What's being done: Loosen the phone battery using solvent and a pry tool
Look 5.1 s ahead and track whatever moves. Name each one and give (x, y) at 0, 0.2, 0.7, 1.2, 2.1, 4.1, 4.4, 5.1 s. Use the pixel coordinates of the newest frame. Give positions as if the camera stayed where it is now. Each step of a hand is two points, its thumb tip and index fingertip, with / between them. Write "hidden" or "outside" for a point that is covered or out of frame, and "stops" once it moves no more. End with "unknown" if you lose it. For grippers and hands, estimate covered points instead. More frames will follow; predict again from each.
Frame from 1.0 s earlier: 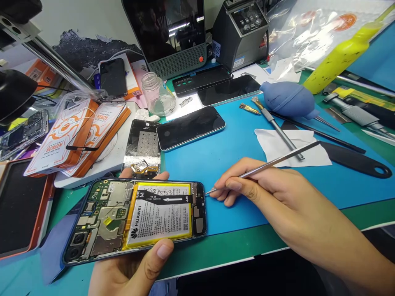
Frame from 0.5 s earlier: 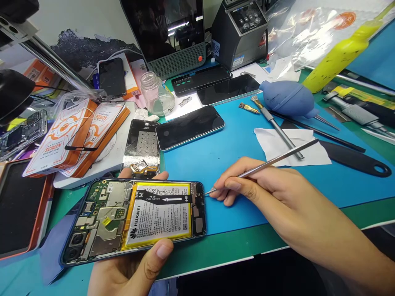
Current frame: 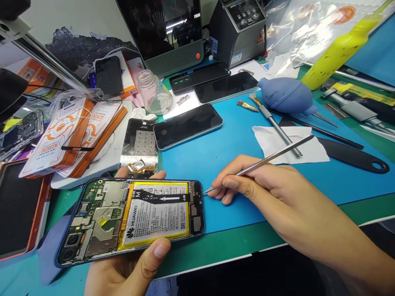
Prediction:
opened Huawei phone with exposed battery: (131, 218) (132, 218) (138, 211) (136, 213) (135, 215) hidden hidden hidden
metal tweezers: (260, 164) (260, 164) (259, 166) (260, 166) (260, 167) outside outside (364, 141)
left hand: (176, 226)/(125, 190) (177, 228)/(127, 196) (174, 222)/(131, 185) (178, 222)/(123, 180) (190, 212)/(137, 164) unknown
right hand: (218, 171)/(212, 196) (220, 170)/(214, 195) (223, 171)/(217, 196) (219, 174)/(214, 195) (220, 175)/(216, 199) outside/(381, 97) unknown

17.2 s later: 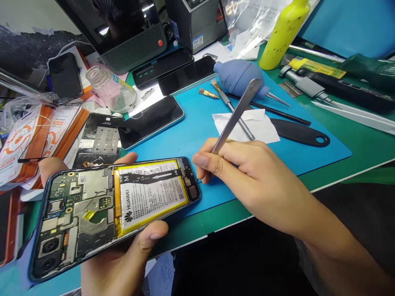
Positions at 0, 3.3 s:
metal tweezers: (232, 123) outside
right hand: (188, 152)/(203, 185) outside

